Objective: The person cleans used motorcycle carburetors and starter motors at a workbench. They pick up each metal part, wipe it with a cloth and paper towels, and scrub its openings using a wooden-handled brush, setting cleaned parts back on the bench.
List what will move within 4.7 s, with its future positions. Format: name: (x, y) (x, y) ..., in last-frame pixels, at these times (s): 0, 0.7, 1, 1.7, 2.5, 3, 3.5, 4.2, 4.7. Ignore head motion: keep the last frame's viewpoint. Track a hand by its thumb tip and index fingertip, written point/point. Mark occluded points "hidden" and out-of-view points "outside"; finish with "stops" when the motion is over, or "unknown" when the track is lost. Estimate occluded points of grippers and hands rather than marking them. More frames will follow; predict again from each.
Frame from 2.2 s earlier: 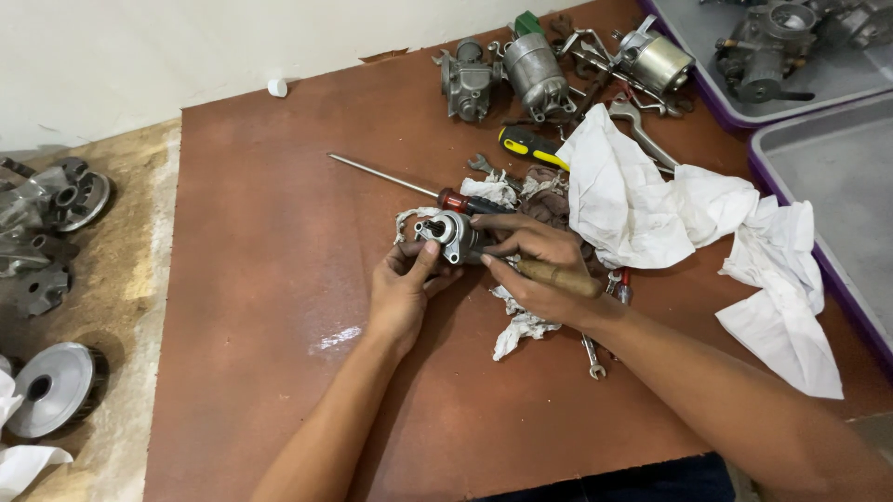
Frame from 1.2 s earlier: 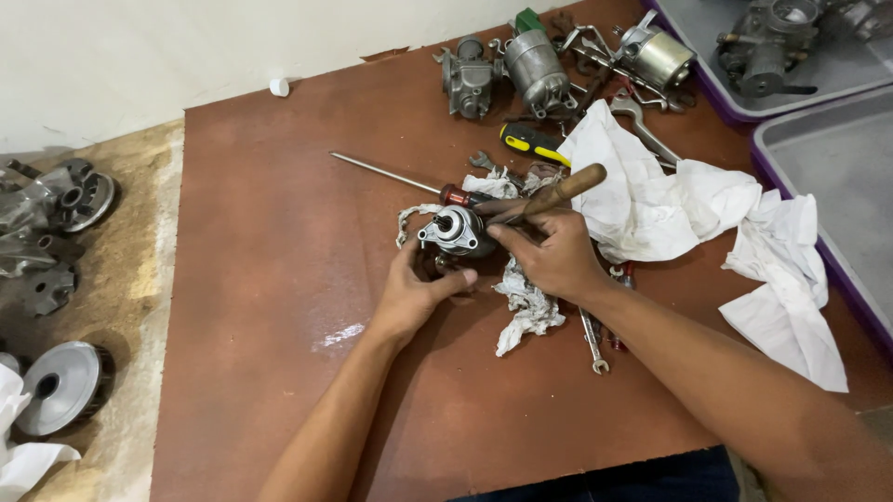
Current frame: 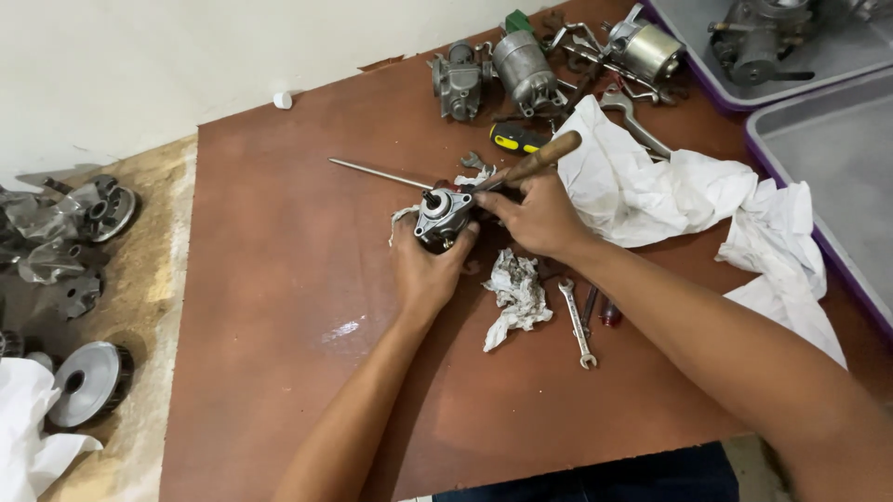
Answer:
silver starter motor with black end cap: (445, 219) (454, 200) (452, 205) (449, 209) (445, 208) (446, 209) (450, 213) stops
wooden-handled brush: (519, 170) (534, 163) (533, 164) (535, 171) (534, 183) (530, 175) (539, 188) (484, 191) (505, 172)
left hand: (472, 227)/(433, 215) (474, 213)/(456, 216) (473, 215)/(444, 210) (473, 231)/(455, 218) stops
right hand: (481, 196)/(481, 192) (489, 189)/(487, 187) (488, 194)/(487, 194) (489, 197)/(486, 192) (484, 200)/(481, 201) (487, 201)/(482, 200) (492, 202)/(487, 197) (507, 226)/(518, 231) (498, 220)/(523, 213)

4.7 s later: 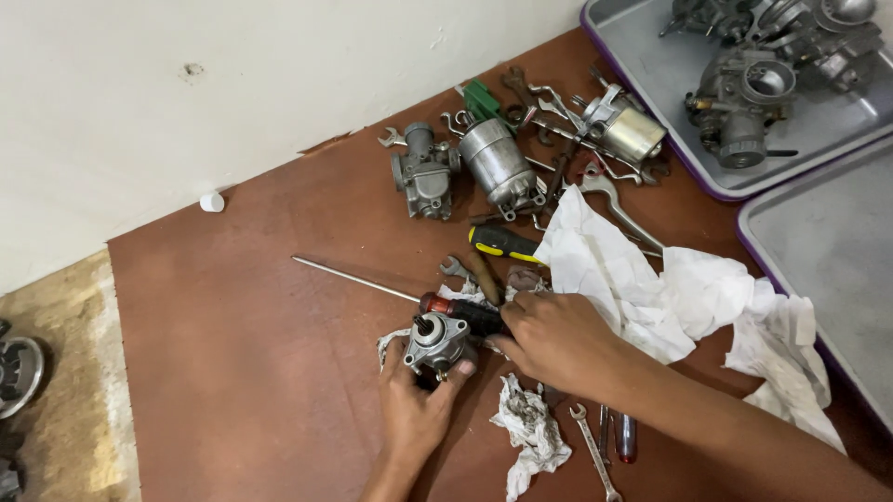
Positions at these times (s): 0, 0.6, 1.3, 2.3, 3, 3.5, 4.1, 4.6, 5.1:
silver starter motor with black end cap: (440, 347) (435, 356) (456, 347) (582, 168) stops
left hand: (467, 365)/(445, 341) (456, 373)/(438, 347) (443, 416)/(429, 350) (443, 379)/(450, 350) (443, 376)/(452, 351) stops
right hand: (496, 344)/(519, 324) (472, 390)/(463, 330) (476, 396)/(462, 323) (582, 206)/(610, 150) (574, 205)/(613, 147) stops

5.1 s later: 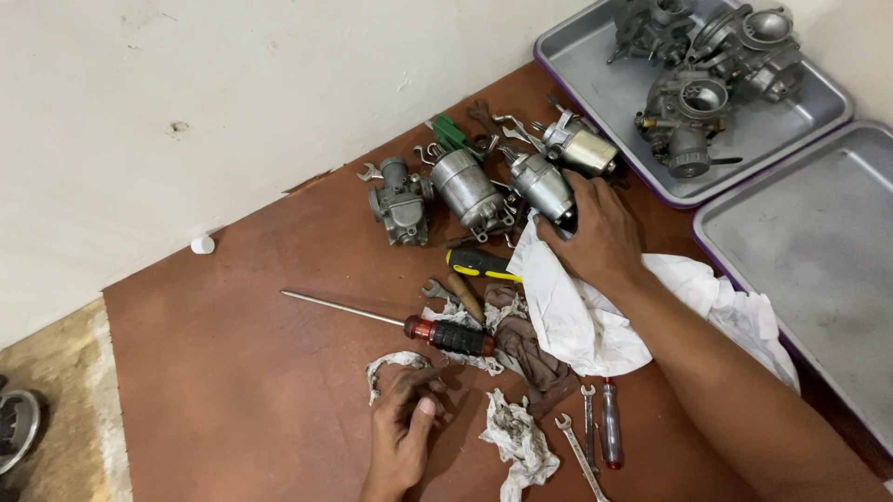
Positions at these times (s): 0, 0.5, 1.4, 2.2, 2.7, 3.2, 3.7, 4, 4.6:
dark gray carburetor: (652, 29) (652, 29) (652, 29) (652, 29) (652, 29) (652, 26) (653, 23) (695, 9) (531, 251)
left hand: (432, 394)/(440, 372) (432, 395)/(441, 373) (429, 390)/(440, 371) (430, 389)/(439, 370) (430, 390)/(440, 371) (432, 391)/(440, 373) (434, 384)/(441, 363) (437, 382)/(445, 361) (402, 373)/(409, 349)
right hand: (540, 227)/(569, 170) (540, 226)/(569, 170) (540, 225)/(568, 168) (544, 223)/(576, 167) (701, 87)/(732, 51) unknown

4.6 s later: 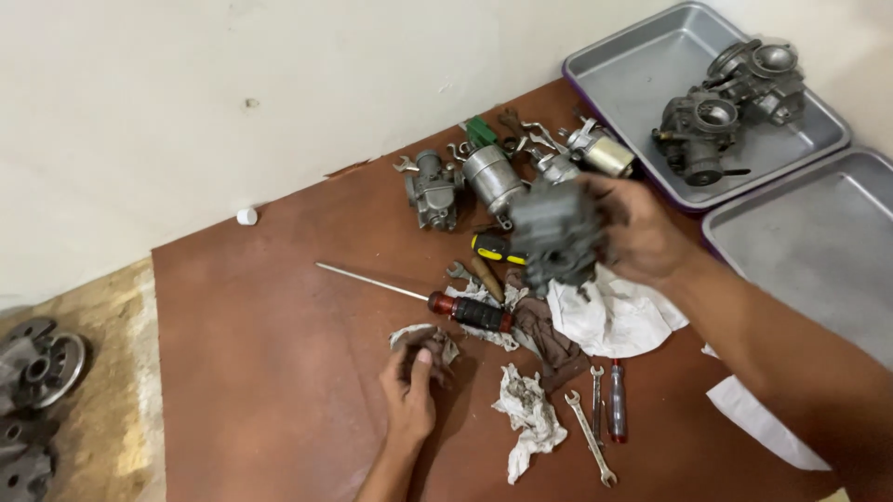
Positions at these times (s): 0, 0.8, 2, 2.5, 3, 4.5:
dark gray carburetor: (557, 237) (435, 344) (432, 348) (430, 354) (408, 349) (425, 349)
left hand: (426, 350)/(434, 331) (404, 373)/(404, 323) (416, 355)/(428, 335) (414, 356)/(426, 334) (372, 340)/(408, 333) (408, 360)/(417, 316)
right hand: (585, 243)/(553, 198) (477, 352)/(453, 342) (451, 374)/(436, 308) (445, 378)/(434, 317) (444, 385)/(421, 319) (452, 365)/(439, 312)

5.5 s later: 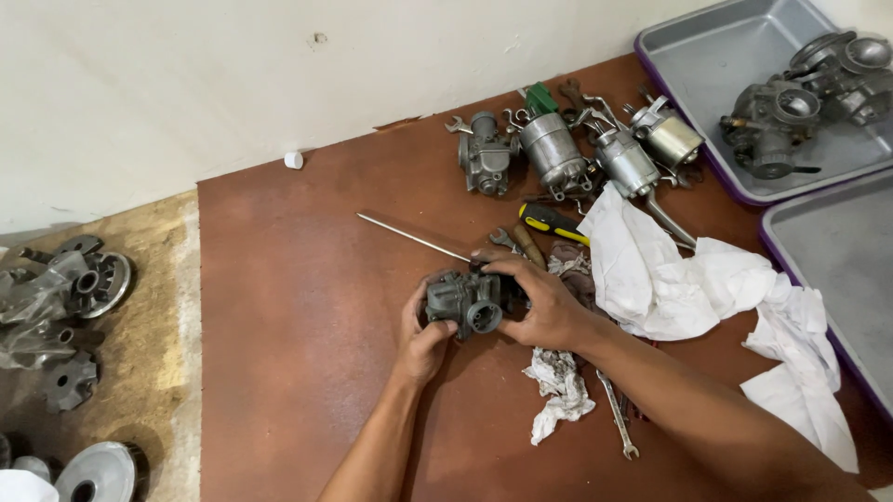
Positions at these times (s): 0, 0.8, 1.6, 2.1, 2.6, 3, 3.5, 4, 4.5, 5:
dark gray carburetor: (469, 303) (466, 302) (465, 301) (468, 290) (483, 228) (472, 227) (469, 241) (471, 275) (471, 265) (459, 222)
left hand: (452, 328)/(452, 272) (444, 325)/(450, 271) (444, 322)/(450, 271) (412, 297)/(441, 265) (392, 287)/(426, 254) (394, 288)/(432, 255) (393, 288)/(417, 254) (443, 295)/(438, 259) (423, 285)/(436, 261) (410, 288)/(418, 256)
right hand: (485, 321)/(487, 268) (483, 325)/(483, 268) (485, 325)/(480, 265) (477, 317)/(486, 256) (486, 246)/(504, 203) (475, 245)/(499, 200) (476, 266)/(494, 209) (490, 295)/(486, 242) (479, 288)/(492, 231) (461, 240)/(488, 193)

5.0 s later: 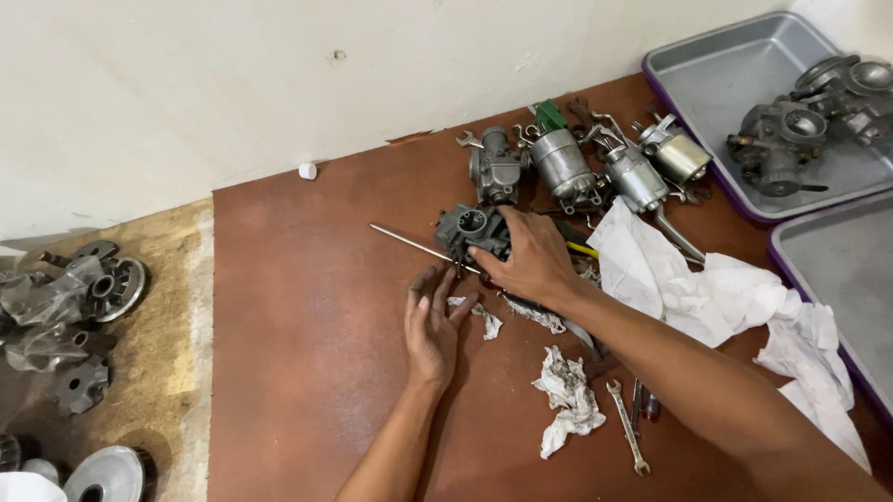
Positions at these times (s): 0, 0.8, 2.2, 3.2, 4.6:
dark gray carburetor: (473, 233) (476, 235) (476, 234) (470, 282) (501, 255)
left hand: (425, 296)/(433, 265) (428, 297)/(440, 269) (430, 295)/(440, 264) (409, 285)/(447, 269) (396, 292)/(455, 263)
right hand: (475, 250)/(502, 206) (486, 259)/(511, 209) (481, 253)/(493, 209) (482, 303)/(475, 302) (490, 283)/(509, 222)

